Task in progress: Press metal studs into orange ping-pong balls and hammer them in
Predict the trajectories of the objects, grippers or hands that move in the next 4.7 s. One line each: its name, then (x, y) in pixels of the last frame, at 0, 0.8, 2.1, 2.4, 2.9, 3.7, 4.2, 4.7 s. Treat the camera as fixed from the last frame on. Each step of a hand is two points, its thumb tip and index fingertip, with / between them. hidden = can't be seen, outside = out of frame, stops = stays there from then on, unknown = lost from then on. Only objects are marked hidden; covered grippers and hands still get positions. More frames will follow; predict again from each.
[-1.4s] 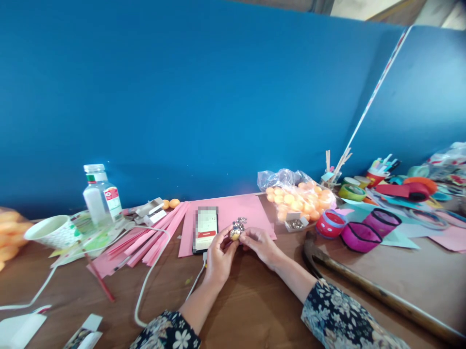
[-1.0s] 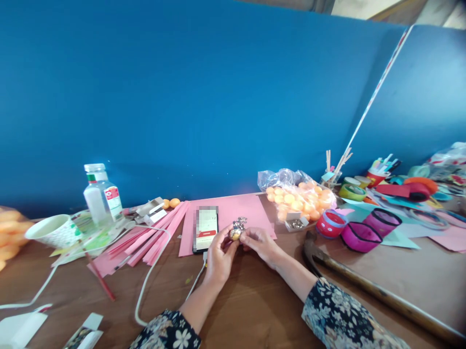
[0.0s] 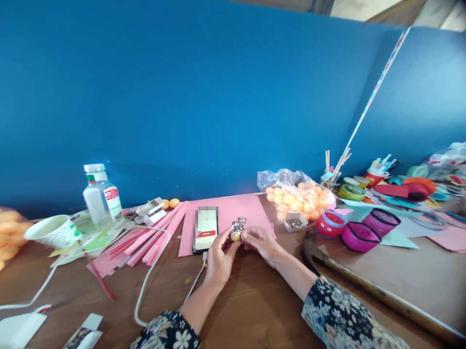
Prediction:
right hand: (243, 234)/(243, 239) (242, 236)/(242, 240) (242, 236)/(243, 239) (242, 237)/(243, 239) (242, 236)/(244, 239) (241, 240)/(238, 228) (243, 237)/(238, 226) (240, 240)/(235, 228)

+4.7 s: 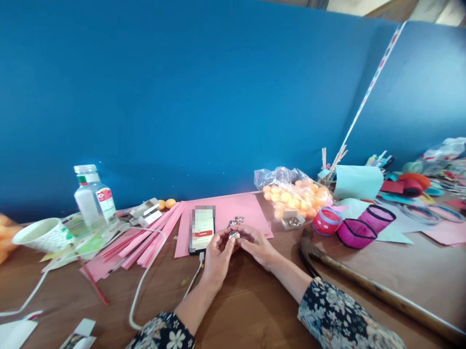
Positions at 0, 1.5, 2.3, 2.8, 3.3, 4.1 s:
orange ping-pong ball with metal studs: (234, 237) (237, 229) (240, 228) (241, 228) (242, 227) (239, 242)
left hand: (235, 237)/(232, 230) (236, 239)/(231, 224) (218, 229)/(196, 216) (191, 217)/(191, 216) (198, 220)/(188, 211) (242, 246)/(238, 234)
right hand: (236, 240)/(231, 228) (242, 228)/(238, 222) (243, 227)/(241, 221) (243, 227)/(242, 220) (245, 225)/(242, 219) (250, 237)/(246, 233)

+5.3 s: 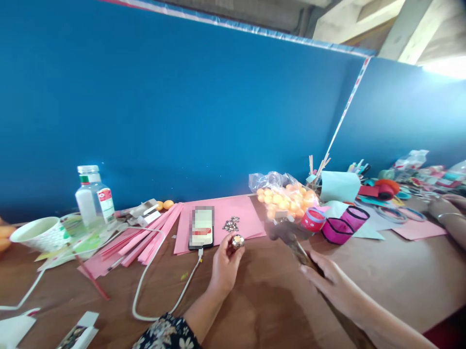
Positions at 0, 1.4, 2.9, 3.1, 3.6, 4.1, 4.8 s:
claw hammer with wooden handle: (315, 271) (285, 271) stops
right hand: (302, 266)/(299, 267) (278, 263)/(282, 276) (279, 265)/(281, 279) (279, 263)/(279, 276) (279, 262)/(279, 274) (277, 264)/(278, 276) (277, 266)/(277, 278)

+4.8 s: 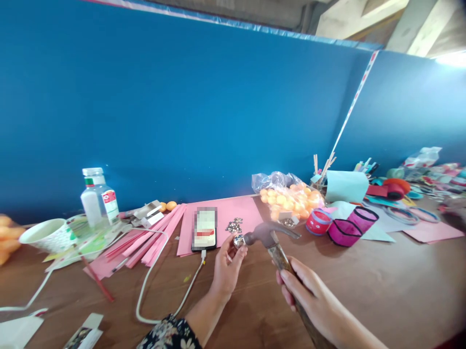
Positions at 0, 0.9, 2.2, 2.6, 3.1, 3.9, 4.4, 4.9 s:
left hand: (245, 247)/(238, 233) (248, 251)/(240, 233) (250, 252)/(242, 239) (251, 252)/(243, 233) (250, 251)/(243, 240) (251, 251)/(244, 240) (251, 252)/(241, 243) (249, 250)/(241, 235)

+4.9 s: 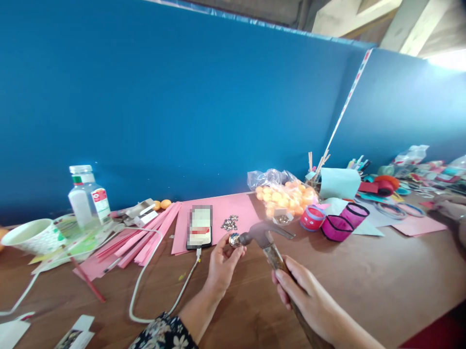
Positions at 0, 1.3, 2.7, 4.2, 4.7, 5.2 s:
claw hammer with wooden handle: (285, 274) (340, 277) (332, 261) stops
left hand: (245, 247)/(237, 232) (248, 250)/(243, 239) (233, 240)/(227, 228) (226, 240)/(223, 229) stops
right hand: (278, 270)/(279, 283) (313, 262)/(306, 251) (241, 227)/(240, 228) (235, 234)/(236, 236) (234, 237)/(234, 240) (234, 237)/(233, 242)

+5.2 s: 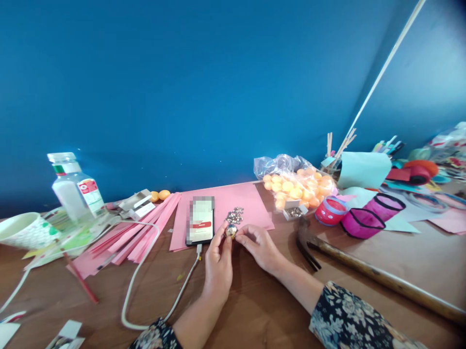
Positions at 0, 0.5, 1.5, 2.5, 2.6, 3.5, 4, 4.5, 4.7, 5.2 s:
orange ping-pong ball with metal studs: (231, 232) (231, 231) (232, 232) (232, 232) (232, 232) (233, 234) (235, 234) (236, 232) (236, 234) (241, 237)
right hand: (238, 235)/(237, 239) (238, 235)/(237, 240) (237, 236)/(239, 240) (236, 236)/(240, 242) (237, 235)/(240, 242) (239, 235)/(240, 229) (237, 241)/(236, 227) (239, 237)/(236, 225) (240, 239)/(235, 226) (250, 222)/(244, 216)

